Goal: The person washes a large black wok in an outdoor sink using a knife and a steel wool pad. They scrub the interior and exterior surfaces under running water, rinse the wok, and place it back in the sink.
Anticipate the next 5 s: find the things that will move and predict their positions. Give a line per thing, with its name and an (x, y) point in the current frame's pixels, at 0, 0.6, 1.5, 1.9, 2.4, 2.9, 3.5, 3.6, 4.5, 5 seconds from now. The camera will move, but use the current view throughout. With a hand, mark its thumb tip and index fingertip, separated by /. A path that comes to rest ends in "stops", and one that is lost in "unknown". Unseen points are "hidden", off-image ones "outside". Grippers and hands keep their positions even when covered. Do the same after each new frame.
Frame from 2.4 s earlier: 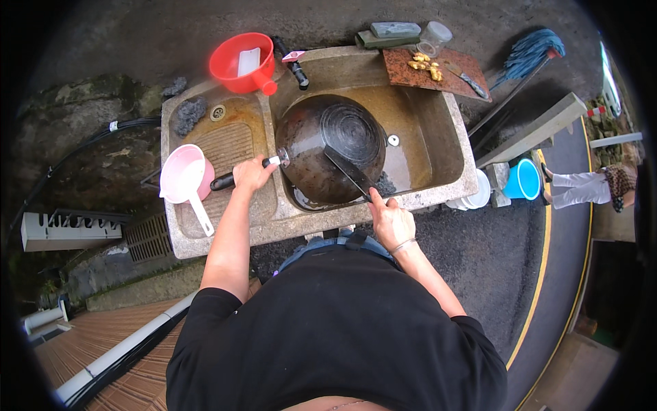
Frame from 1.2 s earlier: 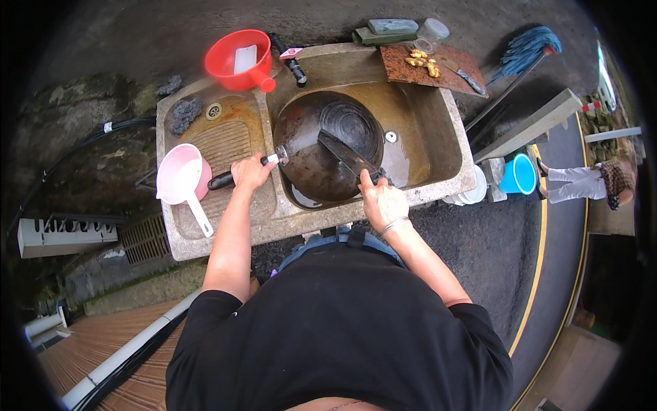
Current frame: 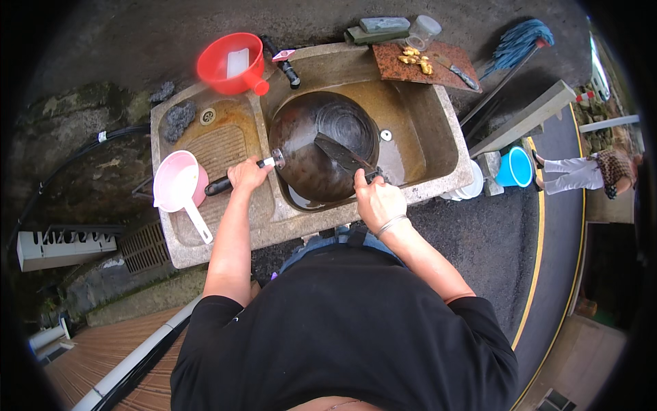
large dark-bladed knife: (344, 157) (344, 141) (342, 146) (342, 136) (351, 119) (339, 135) (349, 120) (343, 130) (340, 134) (342, 136)
right hand: (366, 190)/(364, 170) (361, 172)/(361, 154) (362, 176)/(359, 160) (361, 162)/(364, 157) (362, 141)/(367, 141) (356, 157)/(358, 156) (359, 144)/(365, 144) (357, 151)/(363, 149) (356, 161)/(360, 152) (362, 163)/(362, 153)

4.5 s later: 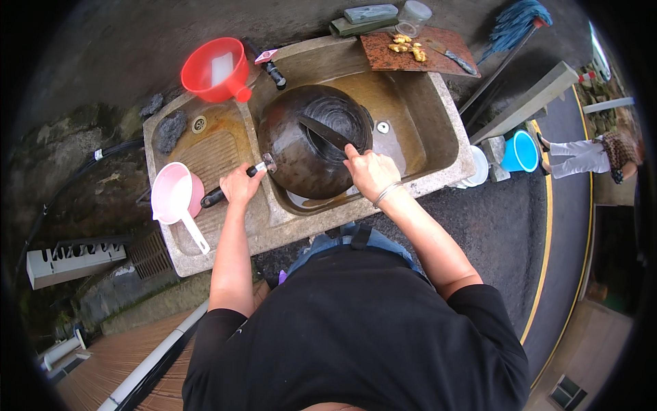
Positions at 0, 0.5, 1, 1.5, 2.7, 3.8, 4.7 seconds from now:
large dark-bladed knife: (328, 135) (330, 137) (332, 134) (335, 126) (334, 134) (340, 118) (346, 135)
right hand: (348, 162)/(351, 152) (354, 164)/(354, 152) (356, 163)/(357, 151) (356, 155)/(360, 147) (357, 160)/(363, 156) (358, 142)/(361, 138) (367, 161)/(368, 149)

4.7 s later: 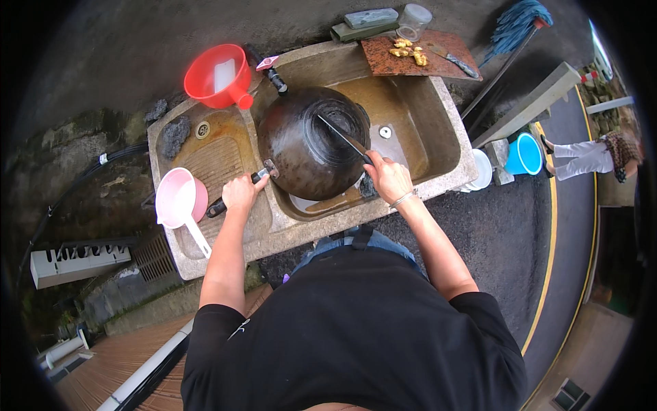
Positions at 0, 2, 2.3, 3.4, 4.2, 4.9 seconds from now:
large dark-bladed knife: (347, 141) (340, 147) (339, 133) (332, 140) (332, 128) (332, 130)
right hand: (368, 166)/(369, 154) (363, 170)/(366, 162) (360, 158)/(363, 153) (356, 160)/(361, 157) (353, 147)/(357, 146) (354, 149)/(359, 148)

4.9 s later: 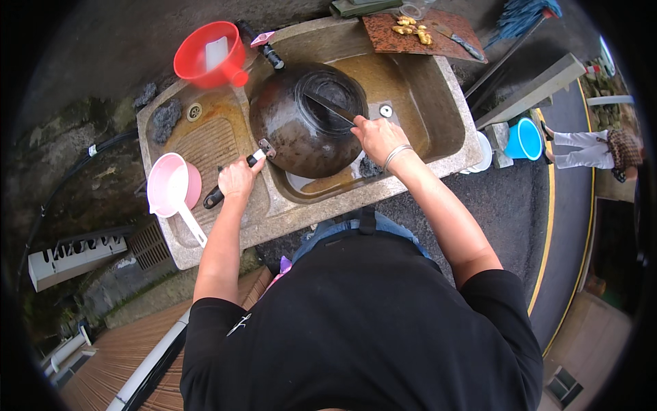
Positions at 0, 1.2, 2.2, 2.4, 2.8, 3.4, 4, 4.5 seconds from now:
large dark-bladed knife: (333, 108) (334, 109) (335, 107) (345, 95) (351, 95) (340, 101) (351, 95) (354, 95)
right hand: (357, 127)/(362, 127) (371, 128)/(367, 123) (373, 128)/(367, 125) (374, 120)/(370, 118) (380, 118)/(372, 114) (376, 120)/(371, 117) stops

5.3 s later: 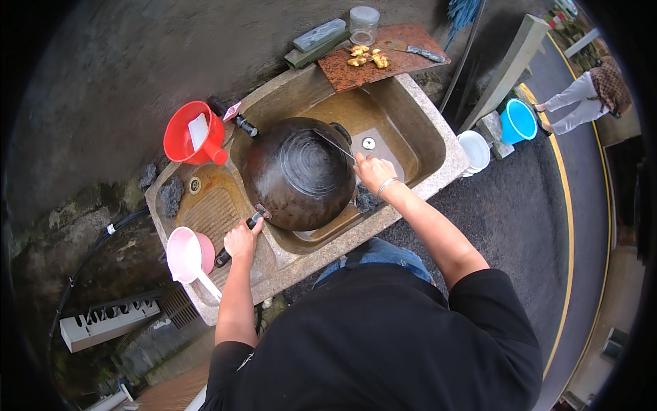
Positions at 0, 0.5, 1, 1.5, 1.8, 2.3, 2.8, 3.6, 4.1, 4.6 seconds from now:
large dark-bladed knife: (337, 146) (326, 143) (321, 144) (320, 145) (332, 136) (329, 141) (333, 137) (335, 157) (345, 170) (341, 167)
right hand: (360, 166)/(361, 161) (344, 164)/(345, 163) (340, 161)/(341, 161) (339, 160)/(340, 163) (346, 156)/(347, 155) (346, 157)/(347, 160) (346, 159)/(347, 160) (360, 176)/(359, 174) (365, 193)/(366, 189) (362, 188)/(363, 185)

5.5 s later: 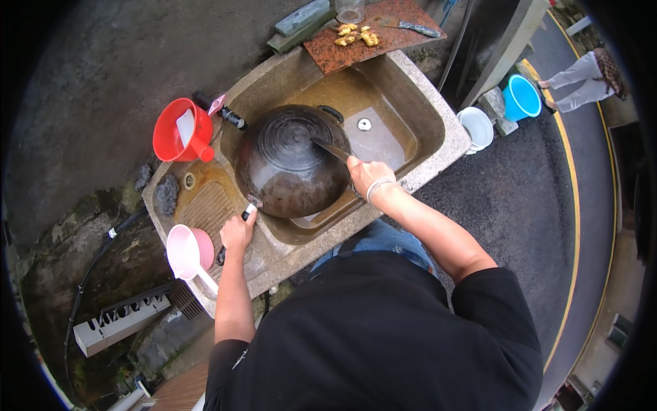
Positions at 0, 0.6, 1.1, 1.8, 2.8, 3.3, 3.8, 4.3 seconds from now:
large dark-bladed knife: (333, 150) (339, 150) (335, 150) (331, 137) (329, 141) (324, 132) stops
right hand: (357, 169)/(358, 166) (368, 167)/(367, 163) (363, 167)/(362, 163) (359, 153)/(357, 150) (356, 155)/(356, 153) (353, 149)/(352, 146) (362, 145)/(358, 141) (363, 140)/(359, 137)

